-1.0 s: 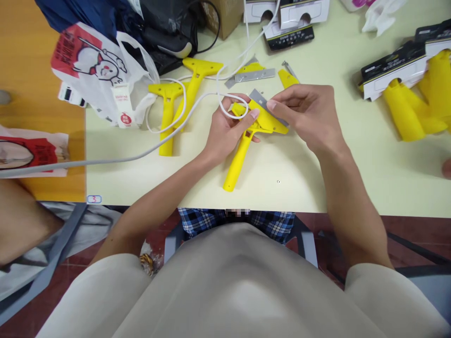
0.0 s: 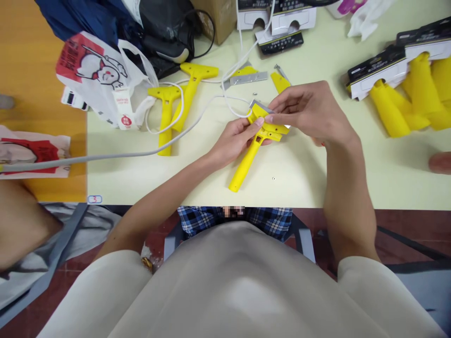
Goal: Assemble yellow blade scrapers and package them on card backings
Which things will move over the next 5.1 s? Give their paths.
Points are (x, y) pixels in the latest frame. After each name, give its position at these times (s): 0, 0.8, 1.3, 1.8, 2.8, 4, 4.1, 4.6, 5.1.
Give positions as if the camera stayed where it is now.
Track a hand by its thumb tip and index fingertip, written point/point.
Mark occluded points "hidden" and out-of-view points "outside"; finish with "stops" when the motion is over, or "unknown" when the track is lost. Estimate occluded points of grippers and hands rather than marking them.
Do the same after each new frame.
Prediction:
yellow scraper handle: (254, 146) (253, 145) (248, 142) (242, 137) stops
grey metal scraper blade: (266, 110) (263, 111) (255, 107) (253, 103) (248, 103) (246, 106) (246, 106) (244, 104) (242, 104)
left hand: (267, 117)/(267, 128) (260, 110)/(261, 117) (256, 109)/(255, 114) (249, 99)/(248, 104) (254, 112)/(247, 102) (252, 116)/(240, 93) (250, 115)/(239, 93) (252, 112)/(236, 99) (253, 110)/(243, 98)
right hand: (258, 122)/(268, 112) (253, 121)/(265, 115) (251, 121)/(259, 112) (246, 114)/(255, 113) (253, 109)/(252, 107) (251, 111)/(249, 109) stops

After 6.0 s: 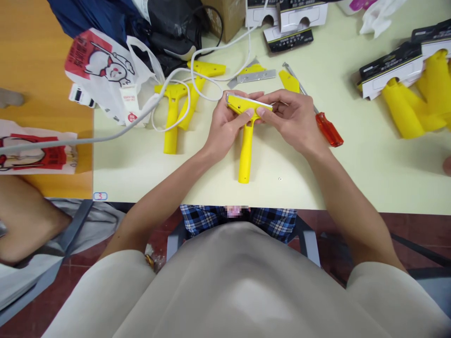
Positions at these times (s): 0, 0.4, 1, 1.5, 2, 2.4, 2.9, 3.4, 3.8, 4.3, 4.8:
yellow scraper handle: (247, 134) (248, 135) (255, 134) (254, 136) (257, 134) (258, 132) (259, 133) (256, 134) (254, 138) stops
grey metal scraper blade: (252, 101) (252, 101) (259, 97) (260, 102) (255, 98) (255, 97) (257, 94) (257, 93) (257, 97) (256, 101) (257, 101)
left hand: (256, 111)/(246, 100) (263, 107)/(250, 99) (252, 100)/(250, 99) (255, 106)/(246, 91) (252, 105)/(246, 95) (252, 102)/(243, 95) (256, 101)/(253, 101) (252, 96)/(248, 104) (253, 102)/(248, 108) (252, 105)/(251, 107) (256, 108)/(251, 110)
right hand: (253, 112)/(256, 105) (255, 110)/(257, 107) (261, 102)/(264, 97) (259, 109)/(263, 102) (279, 77)/(267, 96) (265, 99)/(268, 94) (263, 102)/(271, 93) (286, 162)/(292, 144) (279, 161)/(279, 162) (264, 116)/(263, 112) (267, 114)/(268, 112)

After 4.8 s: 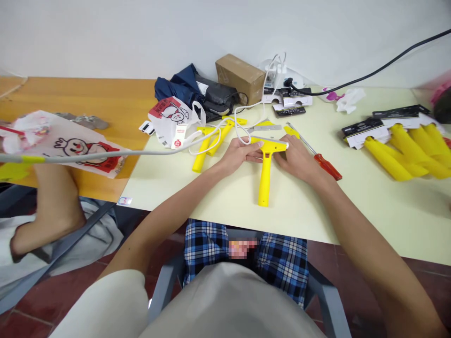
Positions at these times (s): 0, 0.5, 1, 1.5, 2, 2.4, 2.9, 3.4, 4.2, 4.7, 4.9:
yellow scraper handle: (266, 167) (260, 159) (260, 160) (266, 166) (265, 168) (266, 167) (265, 166) (265, 165) (265, 165) (267, 167) (268, 168)
grey metal scraper blade: (270, 140) (261, 131) (261, 134) (267, 139) stops
left hand: (269, 143)/(264, 146) (256, 137)/(255, 138) (257, 136)/(255, 139) (267, 144)/(261, 146) (267, 146)/(261, 140) (265, 146)/(259, 140) (264, 145)/(261, 141) (265, 144)/(260, 140) (265, 144)/(258, 138) (265, 148)/(257, 140) (267, 150)/(259, 140)
right hand: (276, 152)/(276, 152) (271, 152)/(266, 150) (271, 152)/(270, 153) (278, 139)/(278, 141) (278, 143)/(275, 143) (276, 144)/(274, 144) (269, 151)/(267, 149) (272, 146)/(270, 148) (275, 142)/(276, 146) (277, 143)/(277, 147) (272, 146)/(274, 149)

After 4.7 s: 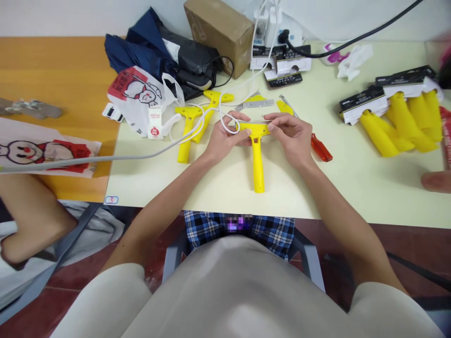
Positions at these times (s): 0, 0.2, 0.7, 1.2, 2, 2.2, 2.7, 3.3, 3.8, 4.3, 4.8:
yellow scraper handle: (257, 153) (258, 154) (258, 153) (257, 153) (258, 155) (258, 153) (258, 156) (262, 165) (258, 171) (259, 166) (261, 163)
grey metal scraper blade: (255, 122) (256, 124) (256, 123) (255, 122) (256, 124) (256, 122) (258, 124) (262, 134) (260, 141) (261, 138) hidden
left hand: (255, 132)/(246, 121) (257, 135)/(248, 122) (255, 133)/(249, 122) (256, 131)/(248, 121) (257, 132)/(250, 123) (257, 131)/(249, 122) (258, 134)/(250, 125) (257, 138)/(253, 134) (256, 142)/(253, 140) (256, 138)/(252, 135) (258, 137)/(251, 133)
right hand: (267, 127)/(269, 130) (263, 132)/(265, 132) (263, 130)/(264, 131) (265, 129)/(266, 131) (263, 129)/(264, 127) (266, 131)/(265, 128) (261, 137)/(263, 126) (265, 144)/(264, 136) (298, 136)/(294, 131) (280, 122)/(279, 125) (253, 133)/(245, 130)

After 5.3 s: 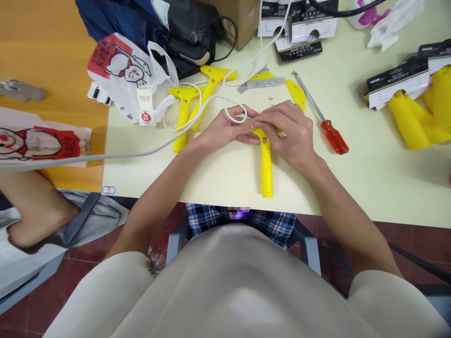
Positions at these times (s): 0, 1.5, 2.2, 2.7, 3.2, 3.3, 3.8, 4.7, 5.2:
yellow scraper handle: (266, 156) (273, 151) (273, 152) (272, 152) (270, 139) stops
left hand: (265, 124)/(257, 120) (258, 121)/(258, 114) (262, 119)/(258, 116) (261, 116)/(258, 115) (257, 111)/(254, 108) (257, 110)/(254, 107) (259, 111)/(253, 106) (257, 114)/(251, 108) (259, 113)/(250, 109)
right hand: (258, 121)/(250, 121) (251, 123)/(254, 120) (250, 125)/(256, 121) (254, 124)/(255, 121) (266, 105)/(270, 107) (266, 104)/(269, 109) (267, 108)/(270, 110) (270, 109)/(272, 100) (274, 107)/(274, 98)

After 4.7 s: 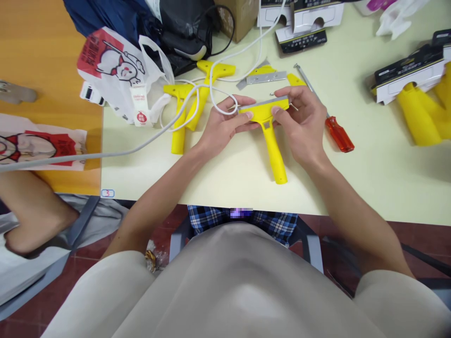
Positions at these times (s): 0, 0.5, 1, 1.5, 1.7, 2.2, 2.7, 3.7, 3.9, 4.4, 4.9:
right hand: (272, 106)/(274, 96) (276, 104)/(276, 94) (276, 103)/(276, 96) (272, 105)/(275, 95) (273, 104)/(276, 95) (272, 102)/(276, 96) (280, 92)/(276, 100) (274, 97)/(278, 111) (275, 96)/(277, 109) (269, 102)/(272, 108) (266, 105)/(263, 110)

